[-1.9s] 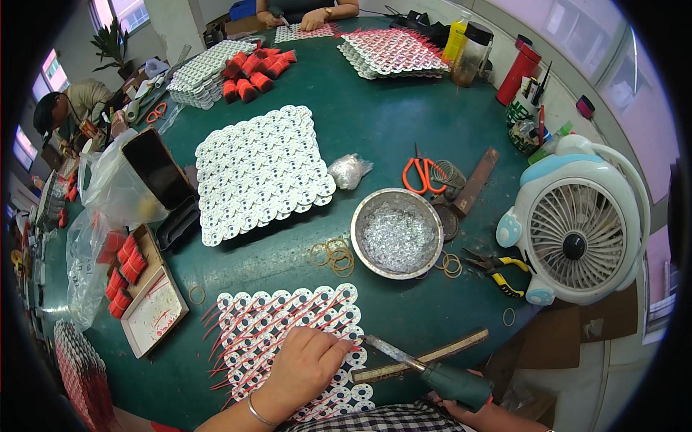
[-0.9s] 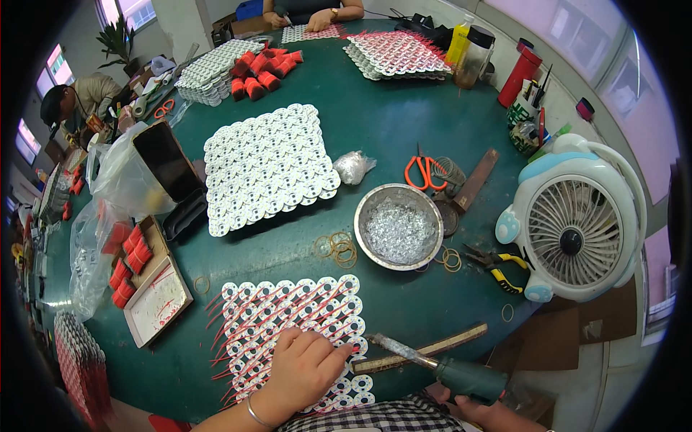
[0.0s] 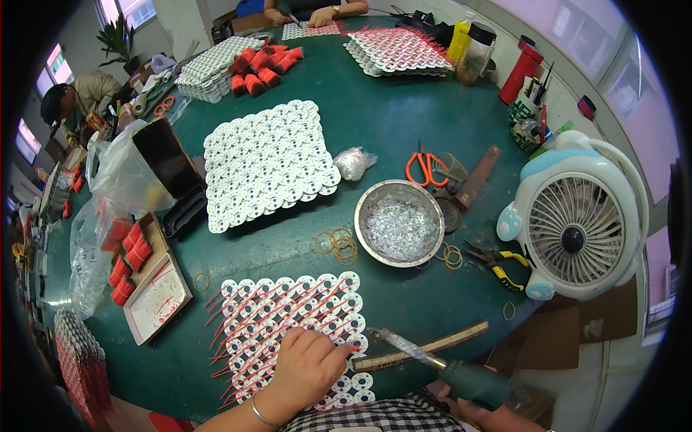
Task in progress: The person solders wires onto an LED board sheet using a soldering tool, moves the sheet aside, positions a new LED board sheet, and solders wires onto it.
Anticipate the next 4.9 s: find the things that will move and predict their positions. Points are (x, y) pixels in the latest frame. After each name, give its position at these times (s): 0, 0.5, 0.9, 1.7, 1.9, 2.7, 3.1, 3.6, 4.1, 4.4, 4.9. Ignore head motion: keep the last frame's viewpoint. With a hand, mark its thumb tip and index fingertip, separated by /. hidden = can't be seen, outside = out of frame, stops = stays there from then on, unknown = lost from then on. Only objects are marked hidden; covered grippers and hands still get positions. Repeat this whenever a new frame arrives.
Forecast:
green soldering gun: (463, 379) (475, 369) (478, 374) (456, 387) (453, 386) (467, 389) (467, 384) (463, 390) (454, 392) (447, 391) (460, 392)
long brown bar: (424, 350) (427, 344) (412, 315) stops
left hand: (343, 358)/(349, 349) (362, 381)/(369, 376) (347, 325)/(348, 322) (352, 360)/(353, 361) (354, 360)/(355, 360) (354, 359)/(354, 358) (328, 375)/(332, 368) (346, 383)/(351, 375) (348, 379)/(355, 371) stops
right hand: (448, 397)/(442, 383) (471, 390)/(453, 365) (472, 397)/(462, 367) (448, 369)/(428, 372) (445, 370)/(426, 371) (468, 369)/(434, 368) (469, 372)/(437, 376) (466, 389)/(443, 381) (441, 410)/(439, 386) (439, 405)/(438, 393) (440, 404)/(434, 395)

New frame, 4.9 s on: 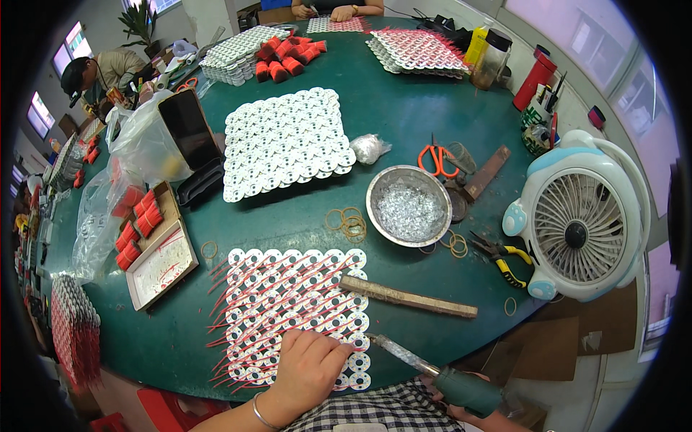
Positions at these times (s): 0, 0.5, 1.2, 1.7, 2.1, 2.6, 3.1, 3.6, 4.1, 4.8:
green soldering gun: (456, 387) (458, 390) (452, 390) (445, 391) (465, 389) (450, 396) (441, 399) (456, 401) (455, 399) (446, 401)
left hand: (343, 358)/(350, 351) (349, 365)/(356, 358) (351, 363)/(358, 358) (351, 361)/(356, 360) (350, 362)/(354, 358) (343, 372)/(348, 366) (344, 372)/(348, 366) (343, 375)/(348, 367) (347, 378)/(352, 372) (351, 376)/(353, 375)
right hand: (434, 397)/(429, 387) (445, 402)/(437, 393) (441, 400)/(439, 391) (437, 405)/(433, 393) (437, 408)/(438, 388) (436, 408)/(438, 395) (424, 414)/(423, 396) (445, 421)/(445, 407) (446, 424)/(448, 412) (446, 415)/(444, 408)

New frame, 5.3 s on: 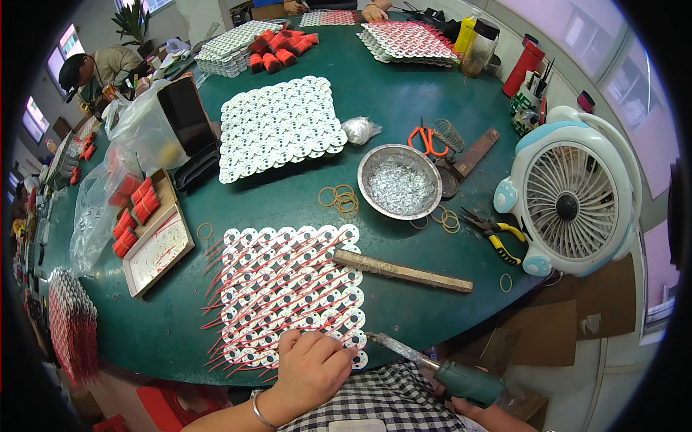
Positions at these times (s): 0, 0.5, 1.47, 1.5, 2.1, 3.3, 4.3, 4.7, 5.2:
green soldering gun: (458, 380) (446, 378) (453, 377) (453, 377) (443, 377) (447, 376) (461, 387) (451, 389) (445, 390)
left hand: (349, 360)/(350, 356) (345, 363)/(352, 356) (345, 363)/(354, 353) (346, 362)/(354, 353) (344, 363)/(352, 355) (346, 364)/(352, 352) (338, 372)/(347, 364) stops
right hand: (442, 401)/(442, 368) (437, 392)/(434, 380) (436, 391)/(437, 381) (436, 391)/(437, 380) (434, 393)/(433, 378) (435, 390)/(435, 382) (451, 407)/(454, 387) (440, 404)/(441, 392) (439, 406)/(434, 393)

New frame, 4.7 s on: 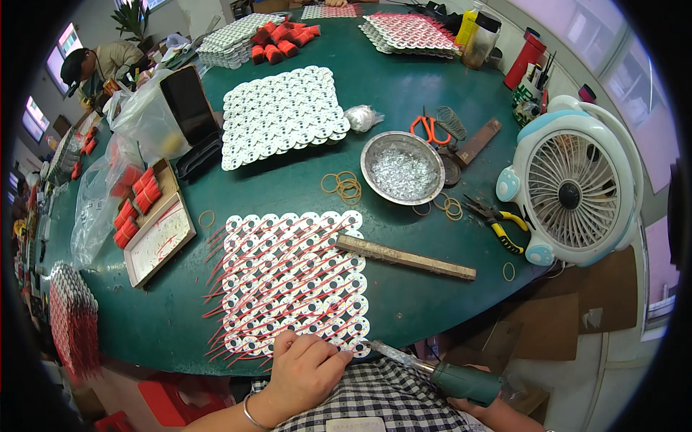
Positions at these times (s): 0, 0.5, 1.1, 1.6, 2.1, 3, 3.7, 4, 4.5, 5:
green soldering gun: (454, 380) (448, 381) (462, 373) (450, 381) (454, 380) (453, 371) (481, 349) (487, 301) (469, 270) (464, 269)
left hand: (342, 362)/(348, 357) (341, 363)/(347, 357) (338, 363)/(346, 357) (342, 360)/(346, 355) (344, 359)/(344, 357) (350, 351)/(356, 340) (350, 351)/(356, 339) (333, 355)/(340, 341) (331, 321)/(319, 315) (323, 315)/(317, 310)
right hand: (443, 395)/(444, 383) (441, 397)/(436, 384) (451, 393)/(446, 380) (445, 390)/(441, 378) (445, 393)/(440, 382) (446, 385)/(442, 378) (458, 375)/(454, 354) (492, 323)/(455, 305) (471, 296)/(450, 269) (461, 297)/(442, 268)

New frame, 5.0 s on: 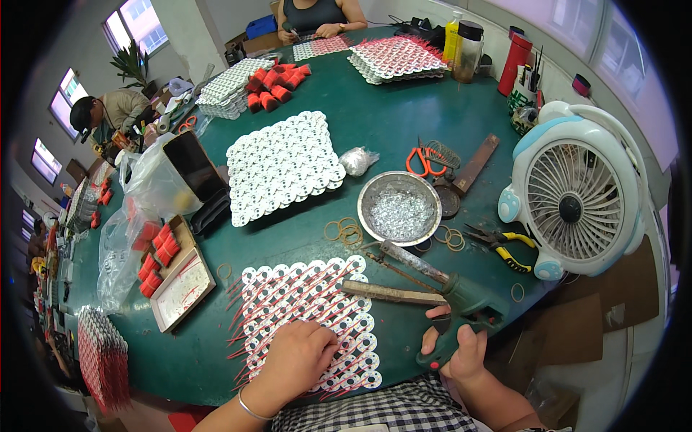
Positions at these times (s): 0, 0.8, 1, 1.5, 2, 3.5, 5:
green soldering gun: (467, 299) (435, 280) (452, 267) (474, 272) (510, 279) (498, 251) (510, 241)
LED board sheet with red wires: (308, 326) (308, 326) (308, 326) (308, 326) (308, 326) (226, 350) (93, 351)
long brown bar: (407, 296) (407, 296) (407, 296) (407, 296) (423, 291) (433, 290) (433, 290)
left hand: (337, 351)/(331, 347) (335, 355)/(328, 347) (322, 351)/(315, 345) (198, 284)/(194, 284) (398, 293)/(404, 277) (251, 407)/(256, 394) (89, 369)/(95, 363)
right hand: (465, 327)/(447, 299) (435, 305)/(440, 261) (450, 291)/(450, 259) (479, 297)/(473, 267) (504, 299)/(498, 269) (495, 268)/(484, 250) (513, 262)/(496, 248)

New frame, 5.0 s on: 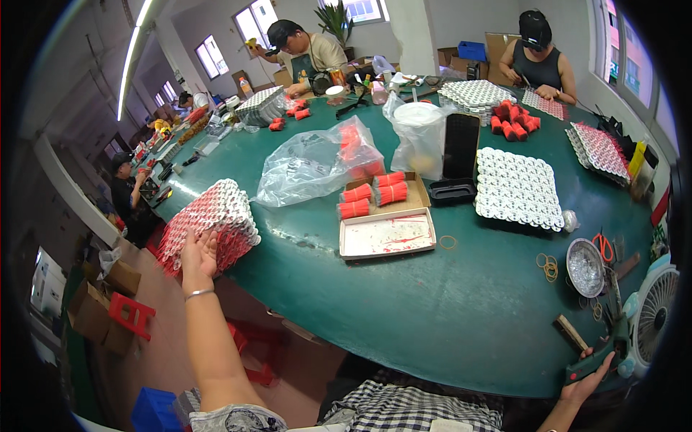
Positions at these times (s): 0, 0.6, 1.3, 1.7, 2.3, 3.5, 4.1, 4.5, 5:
green soldering gun: (619, 335) (616, 340) (618, 343) (619, 339) (613, 341) (616, 309) stops
long brown bar: (574, 336) (574, 336) (574, 336) (574, 336) (557, 355) (558, 354) (558, 354) (558, 354) hidden
white LED board sheet: (518, 188) (518, 188) (521, 269) (496, 332) (485, 335) stops
bundle of red wires: (391, 193) (391, 193) (391, 193) (391, 193) (391, 193) (411, 177) (480, 347) (496, 333) (513, 315)
left hand: (189, 228)/(201, 230) (499, 242)/(517, 199) (471, 298)/(491, 287) (496, 367)/(514, 347) (524, 356)/(532, 342) (410, 193)/(406, 168) (483, 367)/(483, 343) (499, 349)/(501, 340) (502, 316)/(510, 297)
right hand: (612, 352)/(606, 339) (607, 358)/(601, 347) (607, 357)/(601, 345) (609, 353)/(602, 341) (609, 355)/(600, 342) (607, 333)/(609, 335) (501, 341)/(505, 339) (503, 322)/(505, 292) (512, 319)/(523, 300)

